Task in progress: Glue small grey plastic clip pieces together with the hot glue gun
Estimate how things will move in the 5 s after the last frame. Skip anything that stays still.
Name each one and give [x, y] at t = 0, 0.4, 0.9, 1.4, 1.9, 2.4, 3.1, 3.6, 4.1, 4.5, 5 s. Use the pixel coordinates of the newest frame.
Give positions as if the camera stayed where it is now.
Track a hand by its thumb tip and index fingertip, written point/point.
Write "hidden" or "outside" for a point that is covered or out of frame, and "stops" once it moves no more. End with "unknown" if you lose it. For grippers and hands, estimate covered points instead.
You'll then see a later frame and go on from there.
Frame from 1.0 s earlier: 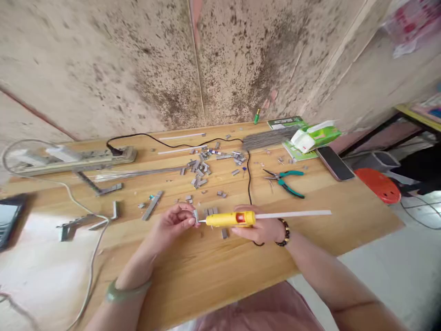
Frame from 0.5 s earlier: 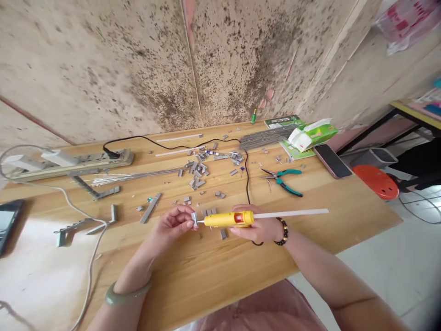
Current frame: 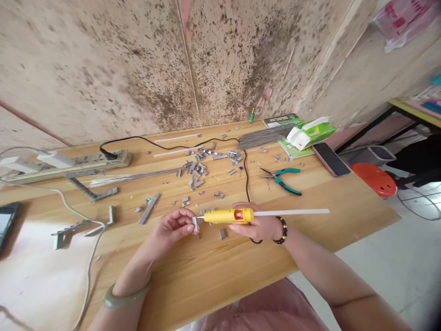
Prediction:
yellow hot glue gun: [231, 216] [230, 219] [230, 220] [233, 211] [231, 197] [246, 203] stops
small grey clip piece: [196, 223] [193, 220] stops
left hand: [194, 227]/[194, 219] [191, 224]/[192, 216] [190, 222]/[190, 214] [188, 220]/[186, 212] [193, 223]/[192, 217] [189, 222]/[192, 220] [186, 220]/[192, 212] [186, 223]/[191, 222] stops
right hand: [230, 225]/[239, 228] [230, 228]/[240, 230] [230, 228]/[240, 231] [232, 221]/[239, 221] [239, 205]/[237, 197] [258, 208]/[249, 194] [212, 221]/[206, 216] [199, 224]/[192, 212] [199, 223]/[190, 212] stops

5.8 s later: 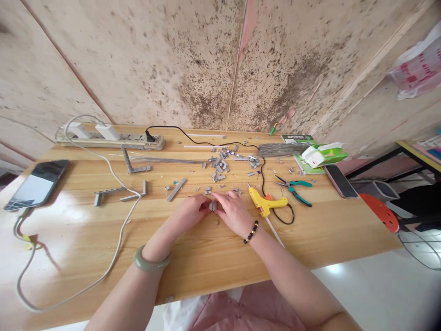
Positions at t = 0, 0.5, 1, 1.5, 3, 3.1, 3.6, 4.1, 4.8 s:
left hand: [206, 208]/[209, 210] [206, 209]/[209, 210] [206, 209]/[209, 211] [206, 209]/[208, 211] [211, 210]/[212, 203] [211, 211]/[212, 202] [212, 209]/[213, 204] [211, 209]/[214, 199] [214, 204]/[211, 196]
right hand: [216, 212]/[210, 194] [220, 212]/[216, 193] [219, 213]/[214, 198] [219, 212]/[213, 199] [291, 202]/[285, 198] [292, 201]/[286, 198] [289, 203]/[283, 200] [289, 209]/[277, 198] [272, 204]/[266, 190]

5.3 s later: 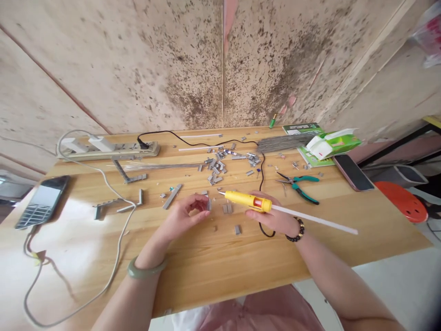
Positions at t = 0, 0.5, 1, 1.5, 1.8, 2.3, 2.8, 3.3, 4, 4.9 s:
yellow hot glue gun: [249, 200] [247, 211] stops
small grey clip piece: [207, 203] [210, 207] [212, 210] stops
small grey clip piece: [209, 203] [213, 206] [214, 209] stops
right hand: [244, 211]/[244, 204] [244, 221]/[246, 223] stops

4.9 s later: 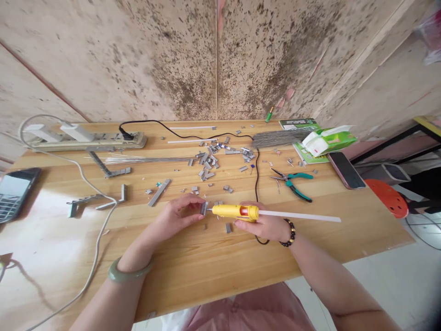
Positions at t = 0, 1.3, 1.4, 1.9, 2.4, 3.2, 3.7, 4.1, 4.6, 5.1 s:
yellow hot glue gun: [237, 211] [238, 211] [237, 212] [237, 213] [237, 214] [238, 210] [238, 212] [238, 210] [243, 193] [258, 202]
right hand: [235, 222]/[239, 222] [235, 221]/[243, 222] [235, 222]/[243, 224] [235, 222]/[244, 225] [234, 224]/[243, 227] [235, 221]/[241, 222] [235, 222]/[242, 226] [236, 221]/[240, 222] [241, 203]/[241, 208] [265, 209]/[261, 197]

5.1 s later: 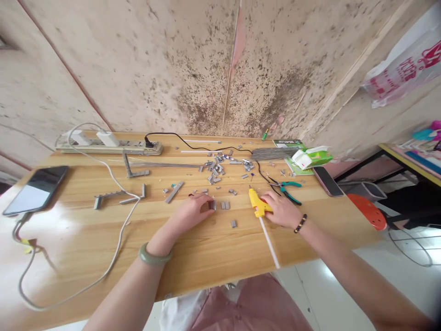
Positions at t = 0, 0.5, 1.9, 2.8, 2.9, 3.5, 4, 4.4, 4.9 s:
small grey clip piece: [227, 205] [227, 205] [224, 204] [223, 205] [224, 205] [224, 204] [227, 201] [229, 200] [232, 197]
right hand: [264, 210]/[260, 200] [248, 211]/[241, 209] [221, 210]/[218, 201] [221, 209]/[216, 202] [221, 209]/[216, 202] [222, 209]/[216, 199] [229, 205]/[224, 207] [225, 210]/[222, 214] [251, 201]/[239, 194]

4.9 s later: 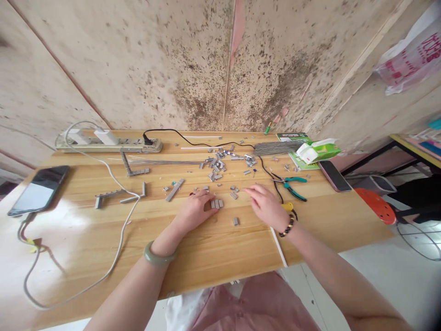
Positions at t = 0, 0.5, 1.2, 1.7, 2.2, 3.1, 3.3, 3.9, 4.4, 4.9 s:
yellow hot glue gun: [285, 207] [265, 202] [261, 186] [256, 189] [253, 196] stops
small grey clip piece: [213, 204] [213, 205] [213, 195] [213, 196] [215, 198] [214, 199] stops
small grey clip piece: [217, 203] [217, 204] [215, 193] [215, 195] [216, 197] [216, 198] stops
small grey clip piece: [221, 203] [221, 203] [218, 192] [216, 194] [218, 197] [219, 197] stops
right hand: [254, 198]/[241, 191] [282, 211]/[270, 195] [257, 193]/[256, 186] [252, 201]/[250, 206] [249, 208]/[249, 212] [250, 208]/[254, 214] [251, 209]/[256, 215] [250, 208]/[256, 215] [250, 206]/[255, 212] [250, 206]/[253, 210]

